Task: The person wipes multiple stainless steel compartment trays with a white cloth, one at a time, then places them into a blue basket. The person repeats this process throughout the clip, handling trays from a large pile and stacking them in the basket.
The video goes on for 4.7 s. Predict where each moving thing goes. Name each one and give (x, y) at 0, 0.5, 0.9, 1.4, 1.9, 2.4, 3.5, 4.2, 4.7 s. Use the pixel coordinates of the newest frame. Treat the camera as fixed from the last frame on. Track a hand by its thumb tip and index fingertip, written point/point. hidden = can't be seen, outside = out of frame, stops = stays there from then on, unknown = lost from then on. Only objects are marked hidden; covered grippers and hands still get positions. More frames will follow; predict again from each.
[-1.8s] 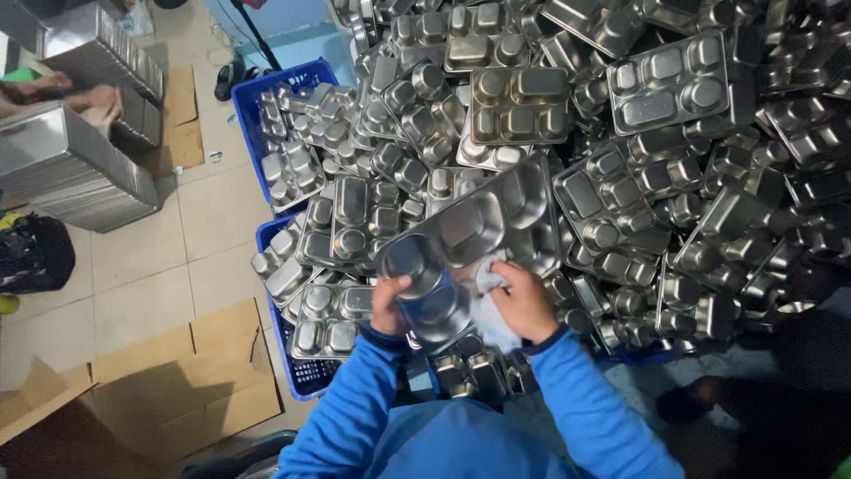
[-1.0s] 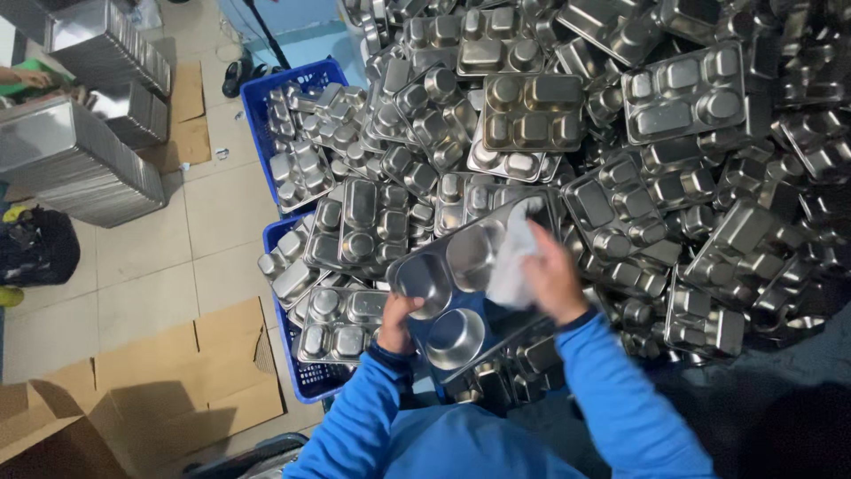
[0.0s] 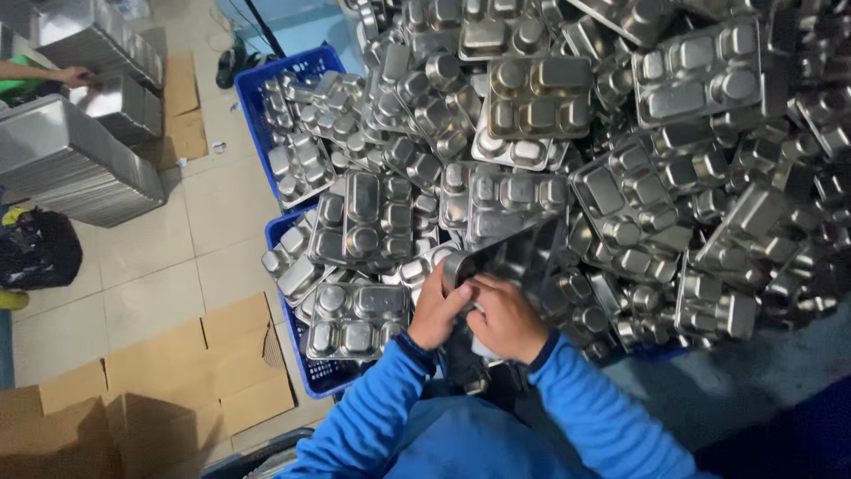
stainless steel compartment tray: (503, 273) (518, 259) (508, 233) (541, 263) (520, 288) (442, 328) (351, 457) (295, 431) (290, 434)
white cloth: (484, 343) (476, 355) (682, 310) (678, 347) (648, 335) (526, 341) (312, 432) outside (336, 384)
left hand: (467, 287)/(470, 264) (461, 271)/(473, 242) (415, 253)/(446, 229) (458, 270)/(487, 252) (459, 309)/(476, 294) (375, 379)/(387, 362) outside outside (317, 423)/(296, 431)
right hand: (471, 310)/(459, 291) (493, 320)/(484, 308) (730, 306)/(719, 265) (698, 299)/(696, 277) (647, 287)/(643, 271) (506, 300)/(502, 286) (285, 458)/(277, 431) outside/(239, 470) (321, 384)/(318, 364)

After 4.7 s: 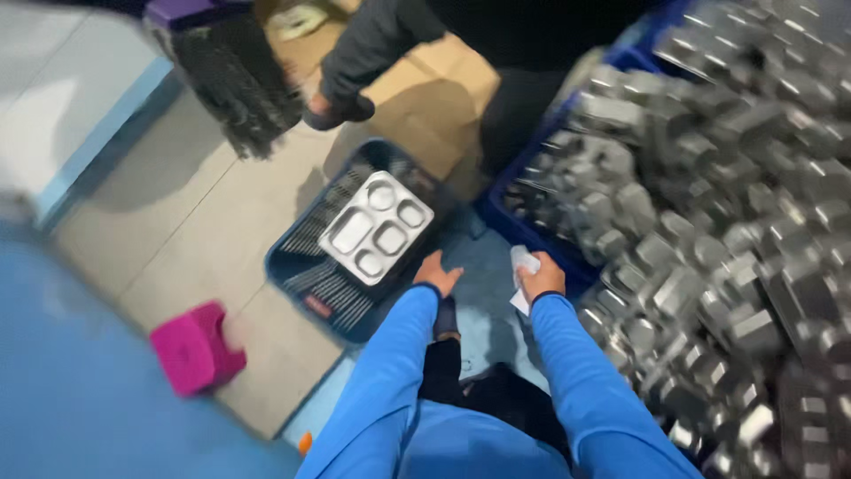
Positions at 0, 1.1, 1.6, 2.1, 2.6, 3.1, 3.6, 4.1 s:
white cloth: (523, 277) outside outside outside outside (834, 456) outside outside
left hand: (463, 269)/(438, 247) (719, 471)/(773, 432) outside/(847, 478) outside (783, 453)/outside (766, 418)/(837, 383) (781, 424)/outside (800, 435)/outside
right hand: (516, 262)/(530, 247) outside outside outside outside (814, 463)/outside outside outside

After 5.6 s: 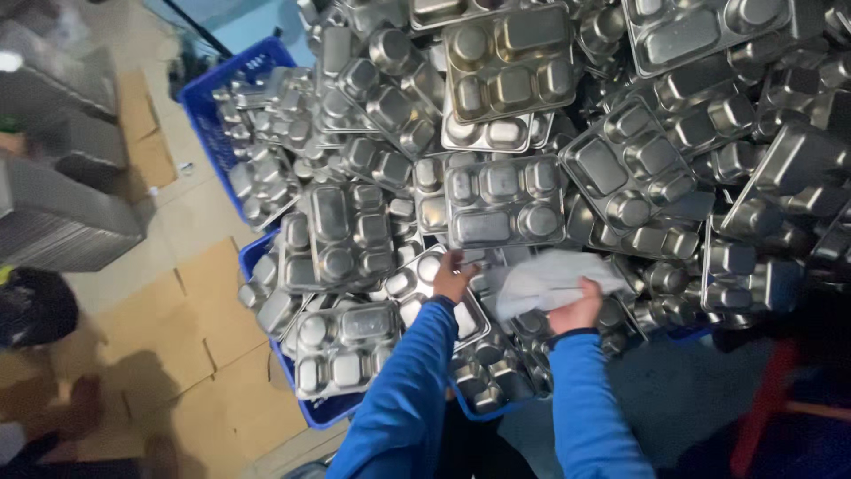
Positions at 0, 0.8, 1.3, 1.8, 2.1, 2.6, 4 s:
white cloth: (556, 281) (548, 220) (569, 195) (471, 260) (471, 263) (509, 257) (597, 315)
stainless steel compartment tray: (503, 200) (517, 212) (532, 206) (459, 281) (455, 284) (504, 256) (591, 245)
left hand: (480, 265)/(467, 251) (457, 217)/(462, 222) (447, 246)/(469, 245) (436, 207)/(473, 207) (452, 215)/(486, 218) (503, 262)/(493, 192) (546, 338)/(562, 194)
right hand: (582, 271)/(569, 259) (532, 224)/(585, 211) (547, 204)/(578, 178) (493, 269)/(461, 254) (485, 277)/(467, 253) (504, 287)/(519, 226) (581, 308)/(605, 245)

